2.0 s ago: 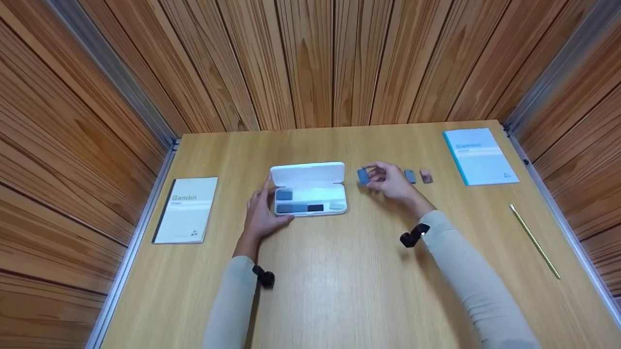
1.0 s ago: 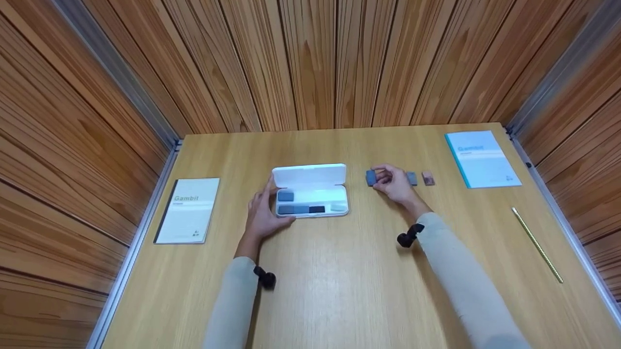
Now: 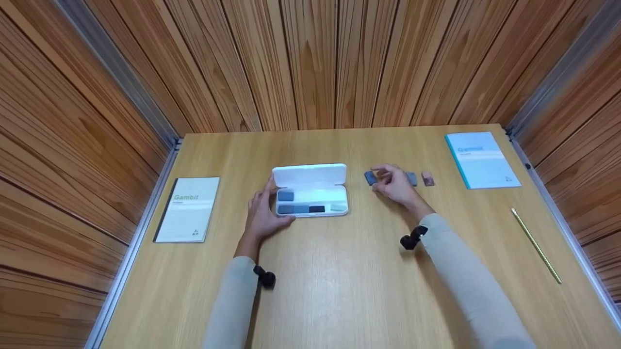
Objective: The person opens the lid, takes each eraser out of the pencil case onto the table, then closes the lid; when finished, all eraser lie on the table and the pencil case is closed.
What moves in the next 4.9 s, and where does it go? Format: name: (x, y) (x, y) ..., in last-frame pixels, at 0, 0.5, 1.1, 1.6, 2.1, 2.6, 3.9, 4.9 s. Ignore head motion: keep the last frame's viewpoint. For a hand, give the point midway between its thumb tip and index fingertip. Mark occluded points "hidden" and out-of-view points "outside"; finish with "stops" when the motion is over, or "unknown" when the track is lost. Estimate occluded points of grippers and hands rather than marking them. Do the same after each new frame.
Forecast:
blue-gray eraser: (285, 195) (285, 195) (285, 195) (285, 195) (288, 197) (287, 198) (293, 197) (314, 192)
right hand: (377, 179) (355, 189) (315, 194) (298, 198) (296, 199) (291, 198) (296, 196) (319, 191)

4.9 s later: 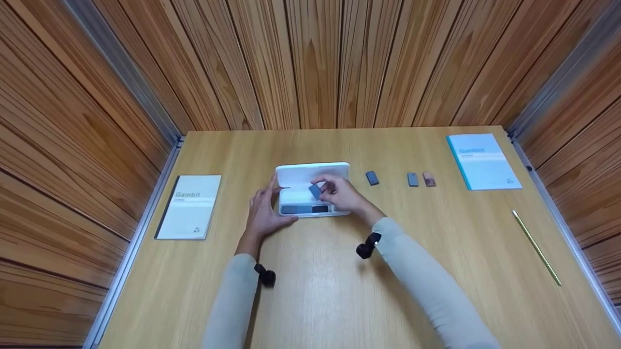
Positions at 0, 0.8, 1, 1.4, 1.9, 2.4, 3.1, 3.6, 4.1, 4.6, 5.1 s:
blue-gray eraser: (315, 191) (369, 178) (379, 174) stops
right hand: (320, 191) (375, 176) (385, 173) (389, 177) (389, 177) (390, 179) (374, 196) (352, 202) (344, 207) (341, 208) (339, 211)

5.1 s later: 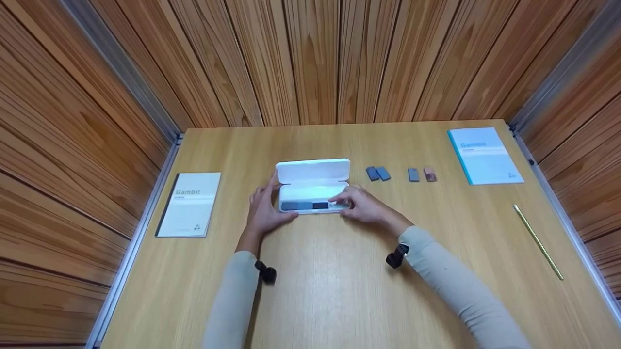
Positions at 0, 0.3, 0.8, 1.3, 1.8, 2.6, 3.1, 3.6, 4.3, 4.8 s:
pale green eraser: (343, 203) (342, 203) (342, 203) (342, 198) (354, 188) (390, 172) (396, 179) stops
right hand: (339, 207) (338, 209) (343, 207) (346, 199) (359, 187) (395, 172) (401, 177) (402, 177) (387, 186) (356, 202)

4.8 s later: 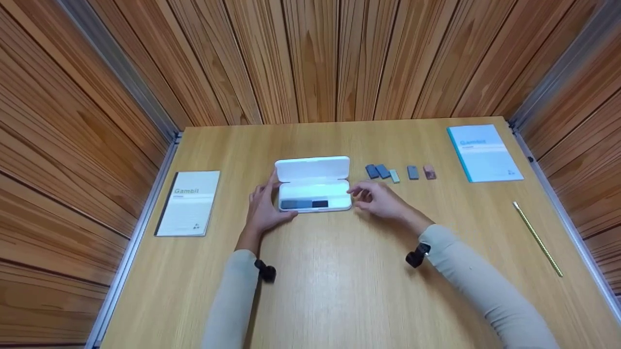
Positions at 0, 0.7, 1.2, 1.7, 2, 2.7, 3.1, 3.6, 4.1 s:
black eraser: (320, 204) (320, 204) (320, 204) (319, 203) (319, 204) (320, 204) (319, 203) (322, 198) (336, 192)
right hand: (356, 200) (324, 206) (323, 206) (318, 207) (318, 207) (319, 209) (322, 205) (326, 198) (341, 191)

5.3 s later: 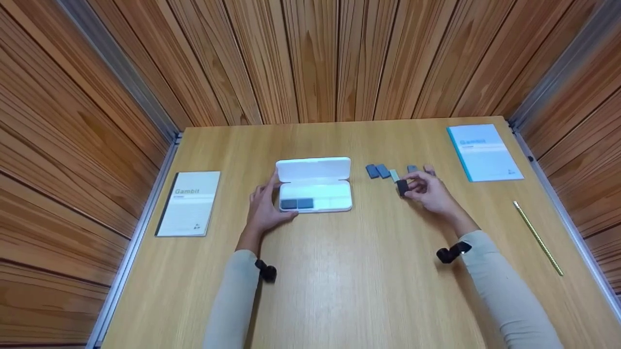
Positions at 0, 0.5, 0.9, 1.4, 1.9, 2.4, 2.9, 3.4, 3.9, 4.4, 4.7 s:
right hand: (409, 187) (413, 187) (413, 186) (391, 191) (359, 196) (332, 200) (319, 204) (315, 204) (312, 206) stops

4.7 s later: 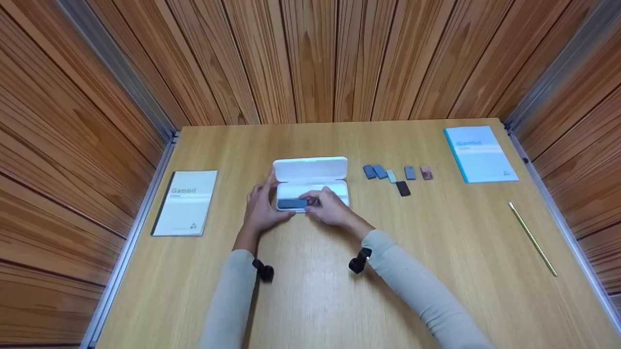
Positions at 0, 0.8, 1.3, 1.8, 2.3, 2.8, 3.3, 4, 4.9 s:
blue eraser: (301, 203) (310, 196) (330, 188) (354, 185) (373, 183) (376, 186) (377, 187) hidden (378, 186)
right hand: (307, 205) (316, 196) (337, 189) (362, 184) (380, 183) (384, 184) (388, 183) (371, 188) (326, 200)

